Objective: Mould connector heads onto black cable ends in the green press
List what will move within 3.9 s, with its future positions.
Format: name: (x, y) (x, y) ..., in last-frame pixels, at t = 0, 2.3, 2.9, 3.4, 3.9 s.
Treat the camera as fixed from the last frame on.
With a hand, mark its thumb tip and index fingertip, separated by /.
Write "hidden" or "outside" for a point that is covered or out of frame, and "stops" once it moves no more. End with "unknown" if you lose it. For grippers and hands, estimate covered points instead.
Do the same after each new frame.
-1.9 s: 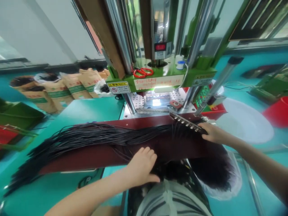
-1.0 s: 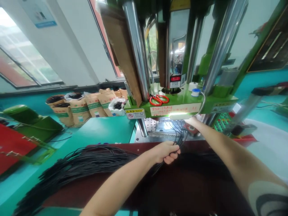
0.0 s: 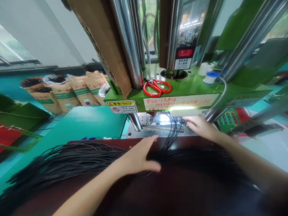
left hand: (158, 166)/(157, 138) (166, 114)/(164, 113) (165, 112)/(166, 113) (169, 115)/(169, 114) (169, 111)/(169, 111)
right hand: (187, 125)/(183, 121) (178, 112)/(176, 112) (177, 112)/(174, 112) (173, 114)/(169, 113) (174, 111)/(171, 111)

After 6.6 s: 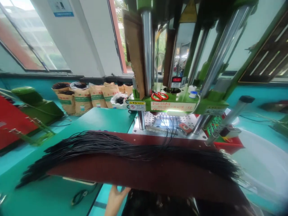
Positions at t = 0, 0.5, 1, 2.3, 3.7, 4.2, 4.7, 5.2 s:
small bunch of black cables: hidden hidden hidden hidden (213, 193) (204, 196) (202, 198) (179, 171)
left hand: (128, 182)/(123, 176) (126, 183)/(121, 184) (125, 185)/(121, 187) (167, 186)/(167, 178) outside (208, 203)/(202, 209) (209, 180)/(204, 186) (184, 158)/(182, 161)

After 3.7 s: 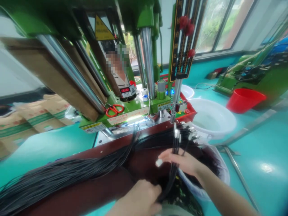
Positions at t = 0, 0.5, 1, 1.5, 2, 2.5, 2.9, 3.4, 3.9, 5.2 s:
metal connector fixture bar: (128, 130) (128, 130) (128, 130) (132, 127) (147, 127) (161, 135) (157, 135) (161, 136) (157, 138) (158, 139)
small bunch of black cables: (174, 162) (169, 168) (166, 172) (146, 160) (143, 160) (159, 160) (160, 159) (157, 161) (156, 160) (151, 166)
left hand: (159, 203)/(159, 198) (171, 173)/(170, 179) (168, 155)/(168, 160) (147, 146)/(148, 149) (144, 148)/(145, 153) (166, 150)/(164, 154) (167, 151)/(165, 154) (164, 147)/(162, 153) (158, 146)/(158, 152) (147, 145)/(149, 147)
right hand: (169, 155)/(161, 156) (163, 138)/(155, 136) (156, 147)/(150, 150) (144, 125)/(141, 124) (153, 132)/(153, 132) (168, 143)/(163, 141) (165, 146)/(162, 142) (169, 145)/(165, 140) (165, 148)/(162, 142) (165, 147)/(163, 143)

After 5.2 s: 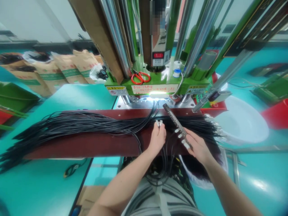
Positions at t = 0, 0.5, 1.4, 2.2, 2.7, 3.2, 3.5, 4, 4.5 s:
metal connector fixture bar: (176, 123) (172, 126) (171, 128) (170, 130) (171, 132) (177, 112) (164, 111) (165, 110) (167, 110)
small bunch of black cables: (153, 112) (153, 112) (153, 112) (153, 112) (153, 112) (153, 112) (153, 112) (154, 105) hidden
small bunch of black cables: (164, 144) (166, 146) (167, 149) (166, 150) (166, 152) (176, 131) (170, 127) (168, 126) (171, 124)
left hand: (166, 124)/(166, 128) (172, 129)/(169, 134) (168, 127)/(162, 137) (163, 125)/(156, 137) (162, 124)/(157, 135) (154, 127)/(152, 132) (148, 123)/(145, 128) (153, 105)/(151, 104) unknown
right hand: (185, 134)/(181, 129) (183, 136)/(179, 130) (182, 137)/(177, 131) (183, 139)/(176, 133) (183, 141)/(177, 133) (189, 116)/(187, 115) (175, 112)/(174, 113) (176, 108)/(174, 109) (176, 108)/(172, 110)

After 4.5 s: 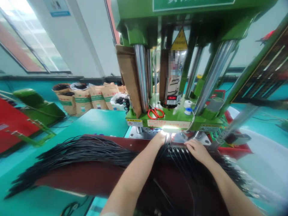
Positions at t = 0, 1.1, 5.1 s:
right hand: (188, 144)/(184, 145) (188, 144)/(184, 145) (180, 125)/(180, 122)

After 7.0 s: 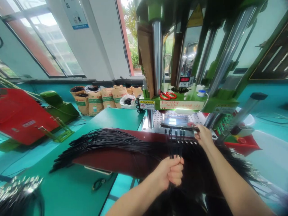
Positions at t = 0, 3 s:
small bunch of black cables: (176, 155) (135, 128)
small bunch of black cables: (191, 156) (183, 135)
left hand: (181, 160)/(182, 164) (177, 124)/(178, 126)

